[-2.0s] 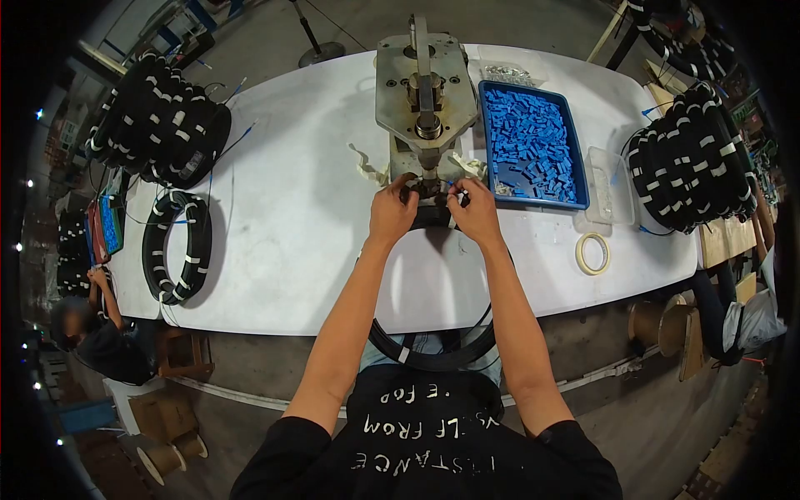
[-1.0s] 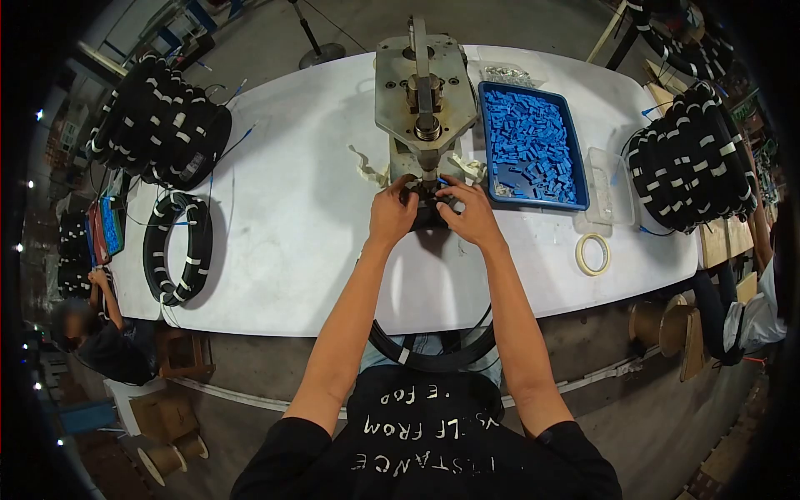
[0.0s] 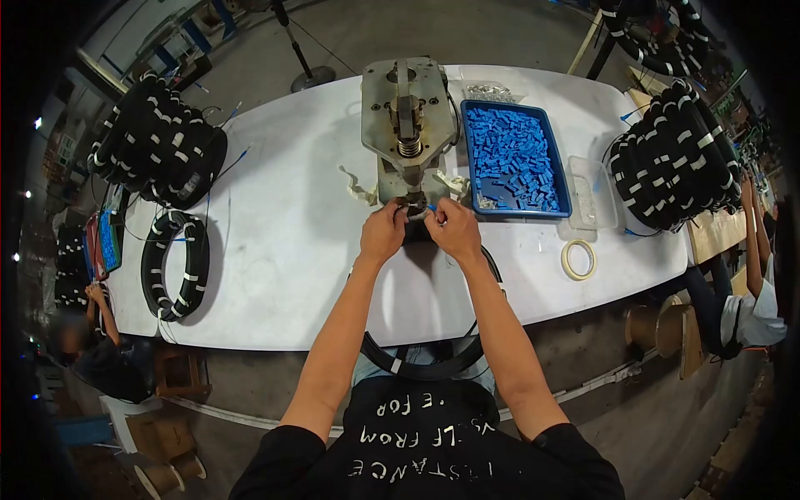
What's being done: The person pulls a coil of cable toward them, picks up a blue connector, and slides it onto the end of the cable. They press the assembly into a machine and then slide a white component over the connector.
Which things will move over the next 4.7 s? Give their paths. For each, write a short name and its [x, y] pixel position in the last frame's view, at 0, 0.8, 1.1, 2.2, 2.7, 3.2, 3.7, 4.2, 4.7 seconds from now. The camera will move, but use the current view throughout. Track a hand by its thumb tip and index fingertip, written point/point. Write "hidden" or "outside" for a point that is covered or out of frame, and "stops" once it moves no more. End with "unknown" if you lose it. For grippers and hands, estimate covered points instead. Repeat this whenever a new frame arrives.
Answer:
black cable coil with white tape: [428, 302] [430, 298] [428, 297] [478, 275] [492, 255] [493, 258] [486, 263] stops
left hand: [403, 211]/[404, 205] [412, 207]/[411, 212] [412, 210]/[411, 217] [501, 197]/[502, 200] [511, 188]/[515, 185] [511, 190]/[514, 189] stops
right hand: [431, 212]/[444, 219] [434, 213]/[451, 219] [434, 214]/[453, 220] [515, 214]/[527, 227] [518, 211]/[527, 217] [511, 214]/[519, 214] [521, 204]/[530, 200] stops

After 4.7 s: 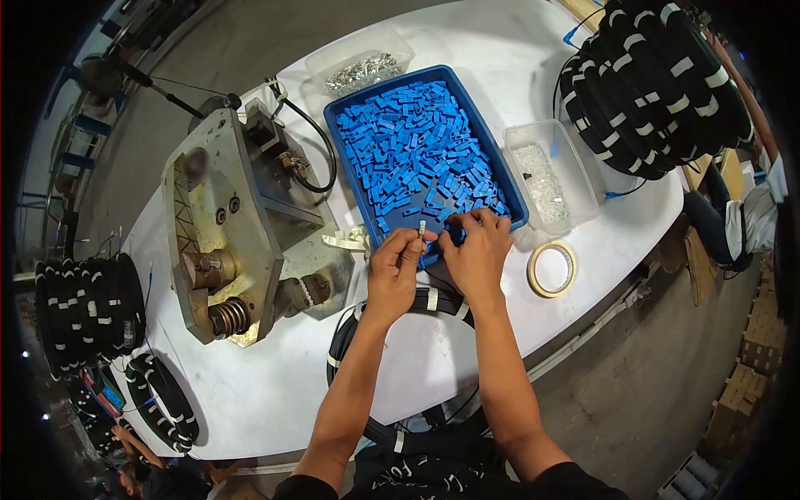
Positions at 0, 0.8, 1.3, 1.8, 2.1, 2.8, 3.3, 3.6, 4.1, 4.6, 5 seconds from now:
black cable coil with white tape: [414, 370] [417, 374] [417, 372] [420, 375] [419, 375] [425, 381] [426, 381] [426, 380] [426, 380] [424, 382] [419, 385]
blue connector housing: hidden [453, 228] [438, 237] [434, 248] [433, 251] [438, 261] [438, 263] [442, 264] [444, 262] [450, 244] [446, 232]
left hand: [418, 238]/[429, 239] [421, 239]/[425, 225] [423, 240]/[426, 227] [418, 253]/[431, 233] [418, 254]/[429, 233] [431, 254]/[441, 242] [431, 258]/[438, 243] [433, 258]/[438, 244] [427, 259]/[439, 243] [431, 252]/[434, 239] [437, 249]/[432, 244]
right hand: [448, 234]/[454, 222] [448, 232]/[450, 224] [444, 239]/[443, 227] [424, 255]/[441, 238] [424, 257]/[438, 243] [418, 265]/[445, 242] [418, 267]/[442, 252] [419, 268]/[448, 256] [427, 263]/[452, 255] [428, 249]/[451, 238] [446, 238]/[450, 229]

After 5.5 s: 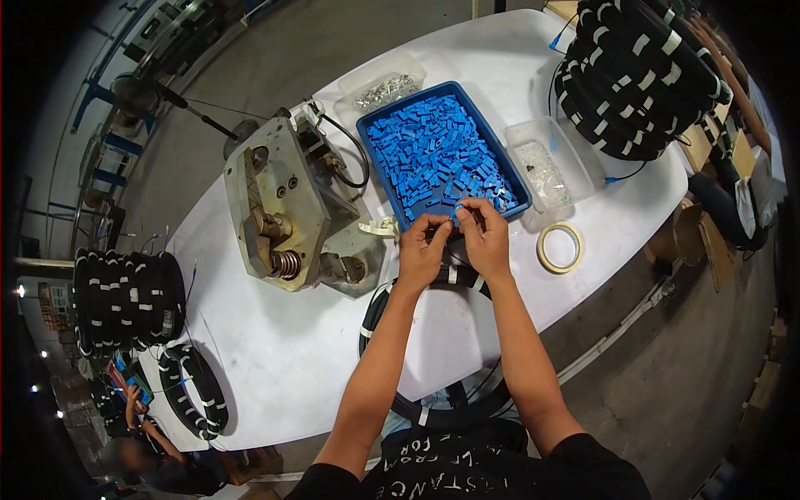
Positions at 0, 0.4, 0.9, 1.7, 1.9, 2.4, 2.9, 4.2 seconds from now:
black cable coil with white tape: [441, 347] [441, 345] [441, 345] [453, 345] [454, 345] [480, 333] [503, 304] [507, 298]
blue connector housing: [456, 210] [456, 209] [454, 211] [455, 215] [458, 216] [525, 214] [532, 202] [532, 198]
left hand: [449, 226]/[449, 223] [448, 225]/[448, 222] [448, 225]/[448, 222] [451, 228]/[449, 225] [452, 232]/[452, 229] [515, 224]/[513, 220] [523, 214]/[523, 207] [522, 210]/[524, 203]
right hand: [457, 211]/[459, 208] [456, 210]/[457, 206] [453, 213]/[455, 208] [467, 239]/[475, 224] [462, 249]/[470, 240] [508, 234]/[517, 228] [522, 222]/[527, 218] [550, 196]/[548, 196]

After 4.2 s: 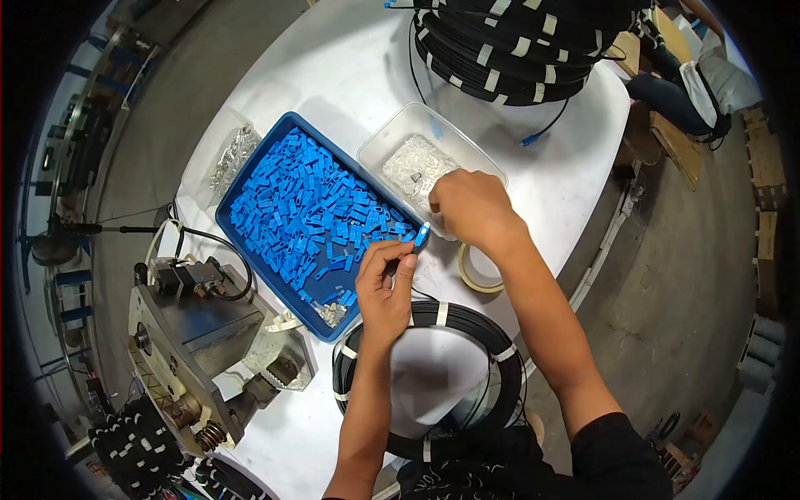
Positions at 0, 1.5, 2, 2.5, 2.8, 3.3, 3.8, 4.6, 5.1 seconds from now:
black cable coil with white tape: [428, 379] [418, 386] [418, 386] [418, 386] [418, 388] [416, 387] [416, 388] [416, 391] [419, 406]
blue connector housing: [421, 235] [410, 232] [412, 236] [409, 237] [408, 237] [403, 233] [401, 234] [396, 239] [382, 250]
small translucent white cap: hidden [412, 219] [416, 222] [412, 224] [410, 225] [403, 218] [399, 223] [395, 231] [380, 237]
left hand: [413, 259]/[413, 247] [406, 257]/[403, 232] [405, 257]/[405, 236] [405, 258]/[404, 235] [403, 256]/[403, 233] [402, 255]/[401, 232] [400, 259]/[405, 243] [395, 259]/[401, 245] [384, 270]/[387, 255]
right hand: [449, 210]/[447, 209] [422, 224]/[412, 207] [421, 228]/[417, 216] [419, 232]/[413, 215] [418, 233]/[411, 219] [410, 237]/[405, 205] [403, 242]/[401, 217] [398, 244]/[398, 225] [398, 271]/[398, 229]

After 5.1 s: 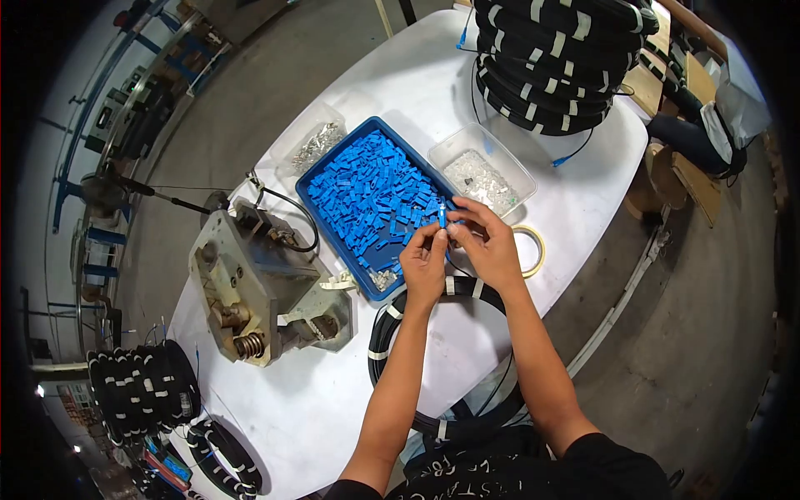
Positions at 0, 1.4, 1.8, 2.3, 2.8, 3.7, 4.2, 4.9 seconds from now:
black cable coil with white tape: [450, 359] [418, 405] stops
blue connector housing: [441, 217] [351, 326] [355, 328] [358, 326] [360, 328] [359, 325] [363, 324] [354, 327]
small translucent white cap: [441, 207] [342, 326] [347, 324] [349, 323] [352, 324] [349, 322] [354, 321] [345, 326]
left hand: [441, 232]/[444, 223] [346, 331]/[350, 318] [345, 329]/[346, 318] [347, 330]/[350, 319] [350, 327]/[355, 319] [353, 325]/[357, 316] [356, 323]/[360, 315] [350, 332]/[356, 325]
right hand: [453, 229]/[456, 201] [365, 331]/[372, 329] [367, 336]/[368, 329] [371, 333]/[371, 325] [372, 333]/[372, 324] [369, 332]/[369, 325] [371, 330]/[371, 322] [370, 337]/[369, 327]

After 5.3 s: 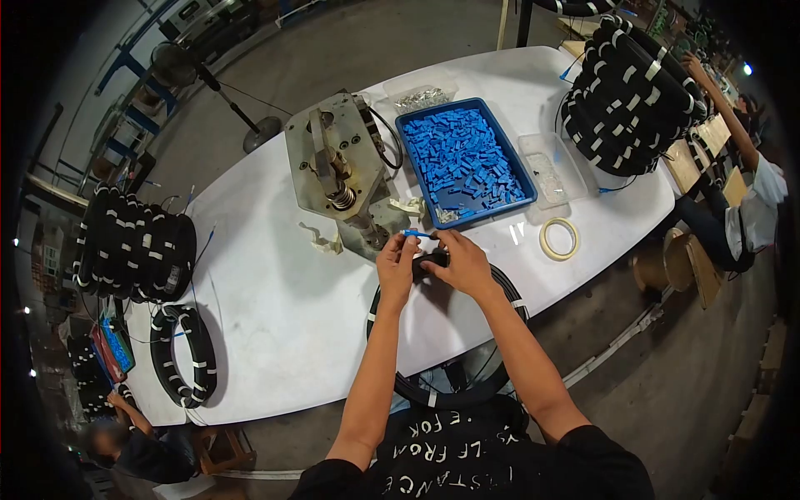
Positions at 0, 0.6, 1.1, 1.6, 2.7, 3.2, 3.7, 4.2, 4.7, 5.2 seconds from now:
black cable coil with white tape: [448, 330] [445, 332] [443, 330] [408, 334] [402, 337] [399, 336] [392, 336] [397, 335] [403, 338] [394, 337]
blue connector housing: [411, 234] [394, 264] [381, 273] [332, 301] [307, 357] [309, 378] [333, 401] [357, 423] hidden hidden
left hand: [411, 239]/[415, 236] [408, 287]/[384, 256] [393, 285]/[381, 269] [354, 308]/[335, 295] [363, 292]/[348, 278] [350, 301]/[331, 293] [353, 289]/[337, 276] [344, 309]/[324, 302] [360, 293]/[348, 273] [341, 315]/[320, 299]
right hand: [427, 263]/[438, 235] [428, 276]/[409, 249] [476, 286]/[477, 255] [442, 285]/[430, 259] [419, 288]/[412, 255] [440, 295]/[436, 264] [420, 294]/[424, 256] [420, 281]/[409, 261] [439, 298]/[445, 269] [403, 278]/[390, 259]

